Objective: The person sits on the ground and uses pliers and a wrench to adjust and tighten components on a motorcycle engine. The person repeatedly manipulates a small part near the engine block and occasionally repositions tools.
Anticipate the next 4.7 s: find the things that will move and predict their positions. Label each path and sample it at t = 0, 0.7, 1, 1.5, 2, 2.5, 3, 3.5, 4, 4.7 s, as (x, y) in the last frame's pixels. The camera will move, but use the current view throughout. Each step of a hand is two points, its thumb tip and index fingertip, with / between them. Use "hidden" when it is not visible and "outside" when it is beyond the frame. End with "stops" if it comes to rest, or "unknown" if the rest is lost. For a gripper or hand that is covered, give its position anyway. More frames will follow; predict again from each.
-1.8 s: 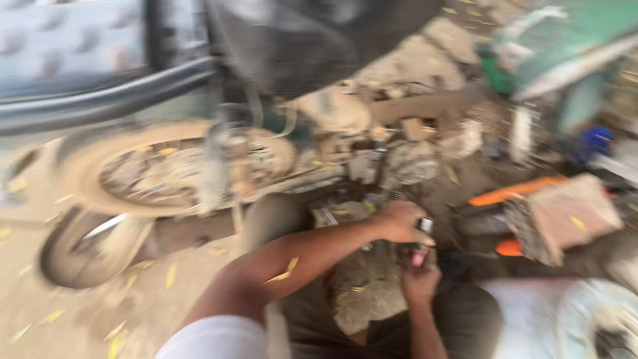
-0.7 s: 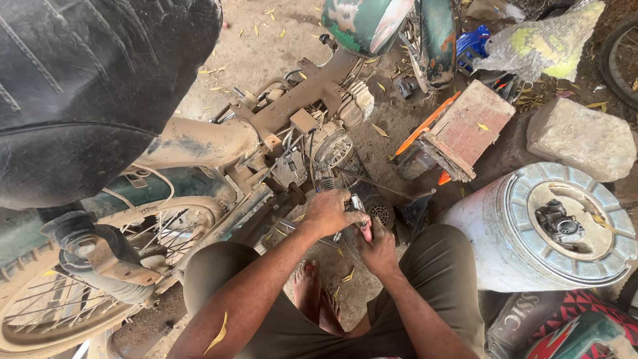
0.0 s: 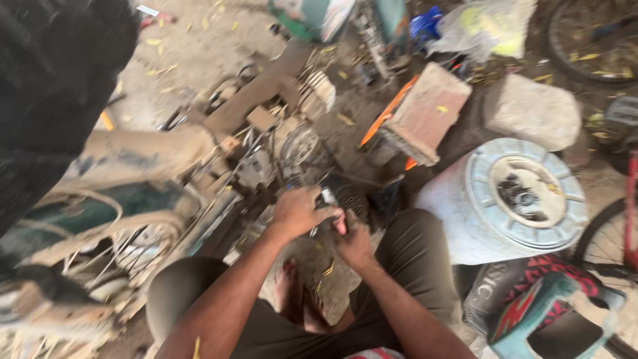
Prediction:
pliers with pink-red handles: (336, 213) (336, 217) (334, 215) (333, 216) (338, 220) (330, 232) (329, 233) (333, 238) (331, 240) (329, 233)
left hand: (338, 214)/(317, 202) (324, 203)/(315, 199) (325, 203)/(313, 198) (320, 202)/(313, 198) (320, 206)/(313, 204) (318, 212)/(312, 208) (321, 218)/(314, 207) (314, 226)/(314, 223) (313, 231)/(309, 228) (316, 221)/(307, 214)
right hand: (331, 227)/(338, 217) (330, 228)/(338, 221) (327, 229)/(340, 225) (328, 232)/(337, 226) (328, 235)/(337, 226) (320, 246)/(333, 237) (320, 251)/(325, 240) (316, 259)/(320, 240) (318, 257)/(326, 245) (314, 251)/(324, 235)

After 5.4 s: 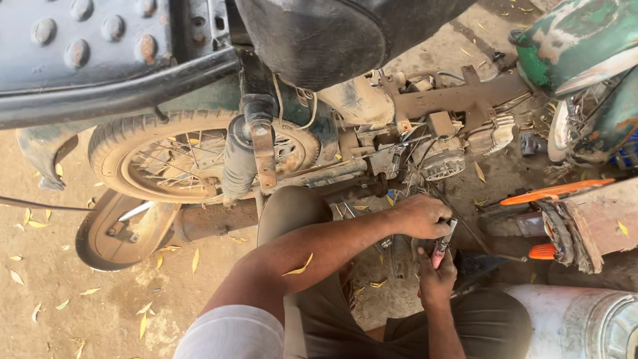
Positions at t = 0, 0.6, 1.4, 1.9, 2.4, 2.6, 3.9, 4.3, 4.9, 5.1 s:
pliers with pink-red handles: (443, 245) (435, 251) (436, 250) (433, 251) (432, 247) (428, 244) (432, 248) (431, 248) (418, 249) (420, 250)
left hand: (445, 231)/(443, 222) (439, 232)/(435, 224) (437, 231)/(433, 225) (433, 230)/(427, 225) (436, 228)/(429, 222) (433, 227)/(425, 220) (441, 225)/(432, 222) (438, 226)/(429, 221) (429, 233)/(421, 223) (429, 234)/(421, 222)
right hand: (420, 252)/(426, 249) (411, 260)/(416, 259) (416, 257)/(424, 262) (413, 257)/(422, 258) (413, 252)/(417, 253) (410, 248)/(415, 251) (412, 250)/(418, 246) (411, 250)/(417, 247) (402, 258)/(416, 259) (403, 258)/(418, 259)

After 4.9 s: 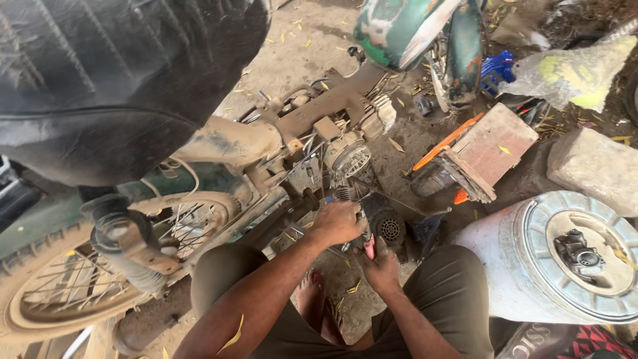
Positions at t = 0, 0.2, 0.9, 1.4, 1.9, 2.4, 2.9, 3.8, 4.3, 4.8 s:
pliers with pink-red handles: (367, 237) (368, 238) (366, 242) (368, 238) (370, 240) (372, 235) (379, 229) (373, 233) (377, 232) (379, 232)
right hand: (357, 252)/(369, 246) (357, 252)/(370, 246) (355, 256)/(365, 251) (359, 253)/(367, 246) (367, 255)/(367, 239) (362, 250)/(371, 243) (368, 243)/(374, 240) (364, 250)/(367, 251) (365, 248)/(368, 242) (368, 244)/(376, 244)

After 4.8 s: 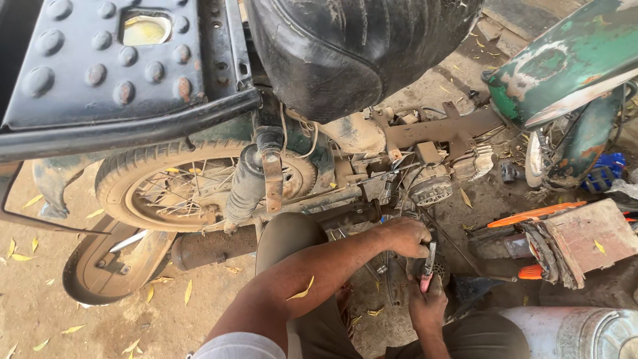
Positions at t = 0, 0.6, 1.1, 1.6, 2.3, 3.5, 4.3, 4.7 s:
right hand: (412, 277)/(419, 280) (409, 279)/(415, 282) (407, 279)/(410, 283) (406, 280)/(410, 285) (403, 282)/(406, 286) (403, 283)/(407, 284) (405, 281)/(408, 279) (406, 280)/(411, 287)

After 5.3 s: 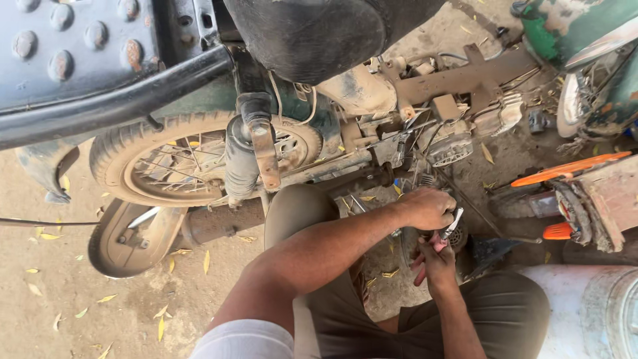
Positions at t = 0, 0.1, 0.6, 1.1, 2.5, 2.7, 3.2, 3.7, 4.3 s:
pliers with pink-red handles: (443, 236) (448, 231) (454, 227) (449, 232) (438, 227) stops
left hand: (449, 220)/(446, 215) (452, 217)/(450, 212) (448, 206)/(447, 201) (444, 215)/(441, 209) (445, 211)/(435, 205) (442, 212)/(433, 206) (441, 214)/(432, 207) (439, 212)/(430, 205) (445, 216)/(431, 208)
right hand: (421, 240)/(419, 244) (424, 237)/(423, 238) (432, 231)/(439, 225) (431, 237)/(438, 239) (421, 232)/(434, 226) (421, 233)/(430, 232) (422, 236)/(429, 238) (421, 236)/(428, 237) (416, 232)/(421, 224)

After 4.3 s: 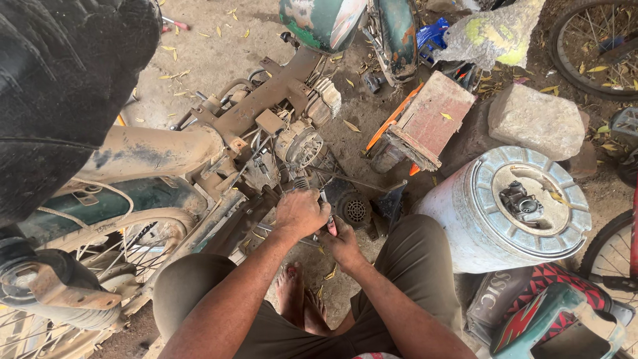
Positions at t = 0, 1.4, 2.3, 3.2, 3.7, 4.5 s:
right hand: (316, 230)/(317, 220) (320, 232)/(325, 227) (317, 236)/(319, 230) (318, 237)/(321, 238) (316, 238)/(319, 236) (316, 238)/(319, 233)

